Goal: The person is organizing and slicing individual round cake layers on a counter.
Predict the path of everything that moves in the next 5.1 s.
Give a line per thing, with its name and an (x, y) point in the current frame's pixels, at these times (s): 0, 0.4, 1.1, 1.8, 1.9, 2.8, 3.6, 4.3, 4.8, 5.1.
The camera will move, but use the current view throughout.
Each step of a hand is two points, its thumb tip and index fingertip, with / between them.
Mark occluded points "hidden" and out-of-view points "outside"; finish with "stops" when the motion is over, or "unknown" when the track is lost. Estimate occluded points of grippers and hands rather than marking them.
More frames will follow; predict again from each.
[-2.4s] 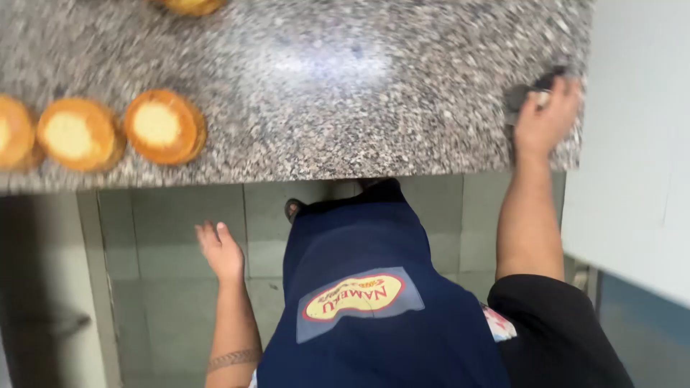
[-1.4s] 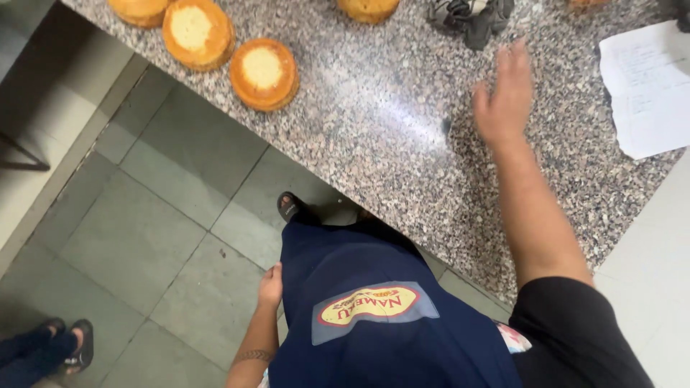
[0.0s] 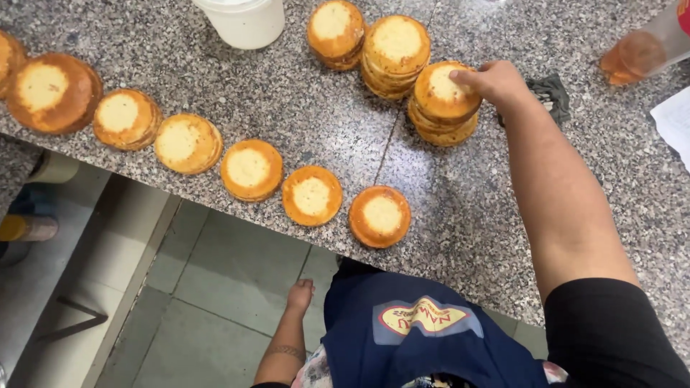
small golden round cake: (446, 92) (448, 90) (486, 192) (484, 228) (482, 226) (486, 221) (462, 223) stops
left hand: (312, 278)/(315, 278) (314, 277)/(317, 280) (334, 266)/(336, 268) (448, 224)/(442, 204) (461, 214)/(452, 194) (469, 217)/(464, 194) (390, 268)/(393, 260) (523, 292)/(529, 292) (532, 282)/(538, 281) (503, 270)/(506, 266)
right hand: (454, 78)/(481, 74) (452, 81)/(477, 74) (527, 179)/(499, 166) (511, 263)/(513, 209) (506, 264)/(513, 209) (495, 249)/(505, 196) (505, 260)/(514, 229) (516, 269)/(494, 282) (544, 302)/(537, 305) outside

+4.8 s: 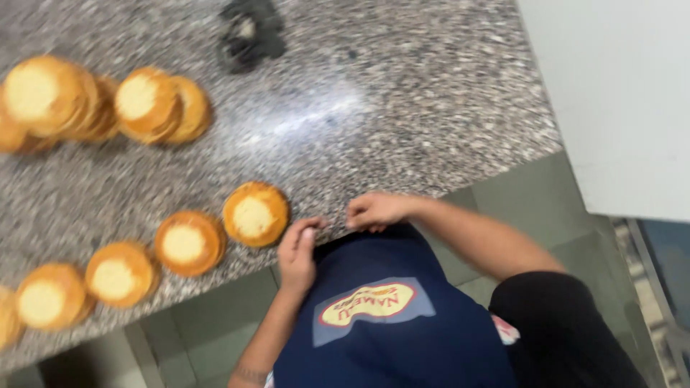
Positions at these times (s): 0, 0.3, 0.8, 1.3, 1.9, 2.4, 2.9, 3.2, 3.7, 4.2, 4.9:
small orange-brown round cake: (149, 103) (149, 103) (149, 103) (149, 103) (149, 103) (146, 120) (143, 119) (133, 124) (246, 129) (326, 176) (304, 168)
left hand: (309, 231)/(318, 223) (287, 237)/(293, 228) (315, 237)/(323, 226) (287, 277)/(286, 265) (223, 281)/(237, 292) (228, 285)/(238, 303) (230, 283)/(236, 306) (229, 281)/(242, 292) (219, 272)/(236, 281) (288, 220)/(293, 207) (278, 179)/(262, 159)
right hand: (350, 224)/(353, 227) outside (498, 127)/(500, 119) (411, 87)/(414, 77) (222, 113)/(234, 108) (134, 91)/(150, 67) (132, 113)/(142, 90) (122, 122)/(123, 98) (243, 112)/(236, 93) (326, 163)/(320, 145) (330, 189)/(314, 144)

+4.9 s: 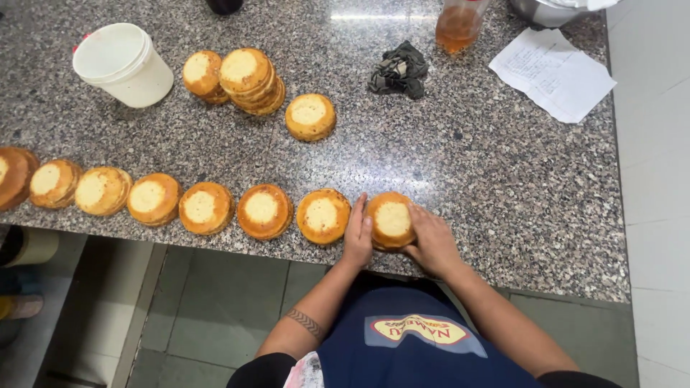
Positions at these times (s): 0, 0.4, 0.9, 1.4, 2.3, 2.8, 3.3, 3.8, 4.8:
small orange-brown round cake: (390, 221) (384, 220) (382, 218) (401, 207) stops
small pale yellow round cake: (310, 116) (310, 116) (310, 116) (310, 116) (310, 116) (310, 116) (310, 116) (318, 112) (479, 226)
left hand: (368, 217)/(362, 196) (361, 216)/(360, 197) (361, 223)/(355, 201) (359, 279)/(339, 263) (319, 357)/(336, 351) outside outside (261, 384)/(272, 384) (268, 339)/(274, 342)
right hand: (403, 250)/(412, 206) (400, 244)/(401, 197) (408, 246)/(414, 199) (588, 191)/(618, 178) (416, 370)/(414, 350) (414, 327)/(408, 303) (334, 123)/(336, 116) (311, 109)/(328, 77) (494, 211)/(485, 203)

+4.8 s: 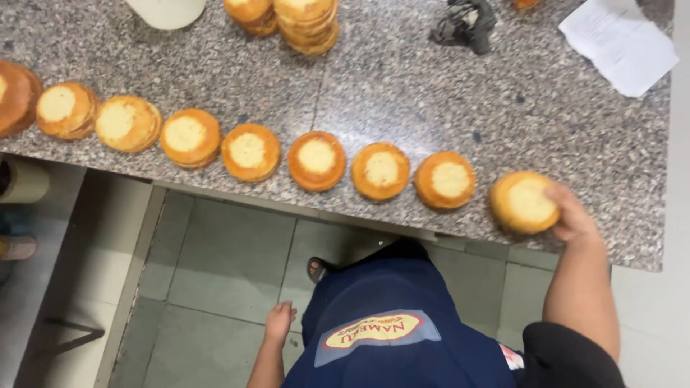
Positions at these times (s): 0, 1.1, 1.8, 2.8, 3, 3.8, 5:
small pale yellow round cake: (525, 202) (528, 188) (523, 187) stops
small golden round cake with wide pale top: (305, 6) (305, 6) (305, 6) (305, 6) (305, 6) outside outside
left hand: (288, 297)/(292, 299) (538, 187)/(510, 158) (528, 185)/(505, 158) (470, 226)/(463, 205) (381, 237)/(400, 243) (266, 290)/(268, 292) (266, 270)/(270, 273)
right hand: (544, 188)/(530, 178) (556, 211)/(562, 163) (554, 214)/(559, 163) (631, 153)/(641, 130) (630, 133)/(633, 139) outside outside

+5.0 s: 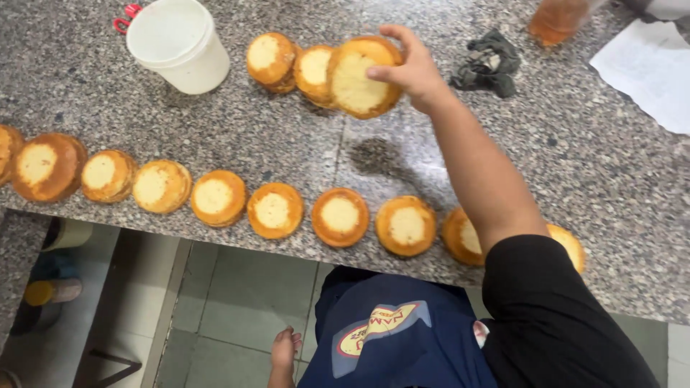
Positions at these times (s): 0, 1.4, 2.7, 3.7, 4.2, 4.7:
small golden round cake with wide pale top: (364, 78) outside outside (660, 291) hidden hidden
left hand: (290, 325)/(294, 326) (675, 265)/(643, 230) (675, 260)/(635, 230) (524, 307)/(520, 314) (339, 366)/(356, 360) outside
right hand: (369, 74)/(380, 30) outside outside unknown

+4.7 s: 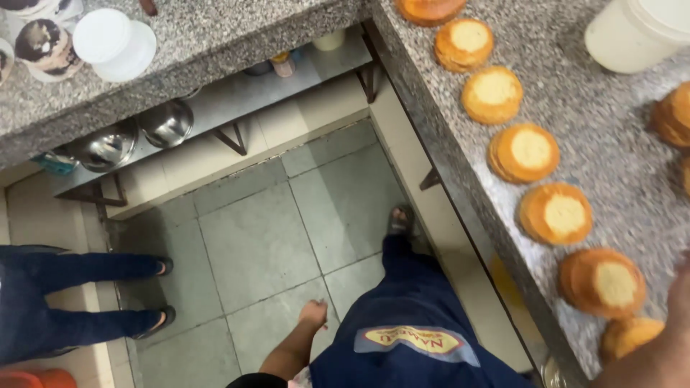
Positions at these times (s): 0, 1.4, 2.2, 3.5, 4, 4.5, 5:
left hand: (325, 301)/(322, 310) outside outside outside outside outside outside

